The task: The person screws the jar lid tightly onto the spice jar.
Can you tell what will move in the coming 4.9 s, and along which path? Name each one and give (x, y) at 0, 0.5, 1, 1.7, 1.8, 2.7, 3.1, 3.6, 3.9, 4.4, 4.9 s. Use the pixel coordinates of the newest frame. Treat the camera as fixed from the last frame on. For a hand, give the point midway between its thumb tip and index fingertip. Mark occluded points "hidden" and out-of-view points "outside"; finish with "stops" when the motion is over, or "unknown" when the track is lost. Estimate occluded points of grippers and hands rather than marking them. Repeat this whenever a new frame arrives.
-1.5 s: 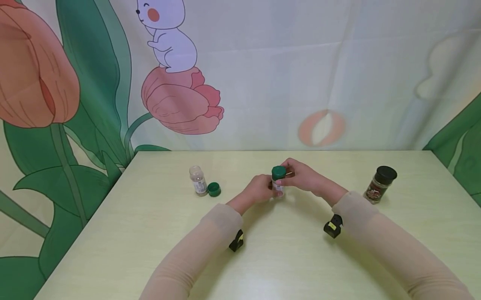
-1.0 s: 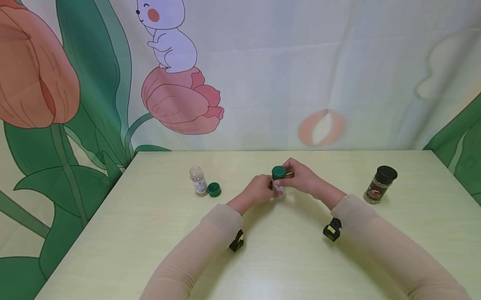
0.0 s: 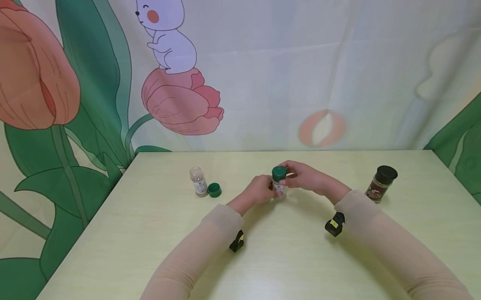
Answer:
left hand: (271, 187) (270, 187) (271, 187) (271, 188) (271, 187) (265, 185) (259, 186) (251, 194) (241, 195) (219, 195) (193, 183)
right hand: (269, 174) (269, 174) (269, 175) (269, 174) (268, 175) (269, 174) (276, 172) (284, 178) (280, 185) (266, 190) (250, 189)

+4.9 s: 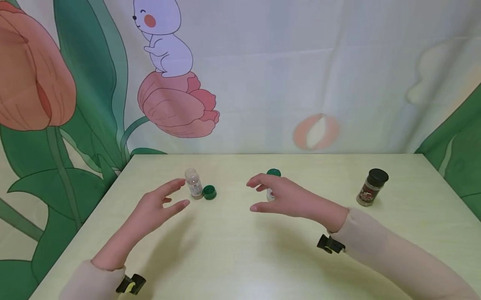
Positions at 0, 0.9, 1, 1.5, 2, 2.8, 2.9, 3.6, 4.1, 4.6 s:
left hand: (188, 186) (185, 169) (186, 169) (192, 171) (194, 173) (196, 177) (197, 178) stops
right hand: (244, 192) (213, 174) (212, 174) (210, 177) (205, 185) stops

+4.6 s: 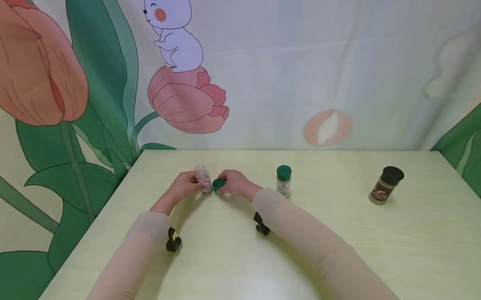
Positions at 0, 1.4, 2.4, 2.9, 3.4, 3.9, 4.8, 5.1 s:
green jar lid: (219, 185) (212, 167) (212, 165) (209, 165) (202, 163) (199, 163) stops
right hand: (216, 182) (210, 166) (208, 164) (204, 164) (200, 164) (197, 165) stops

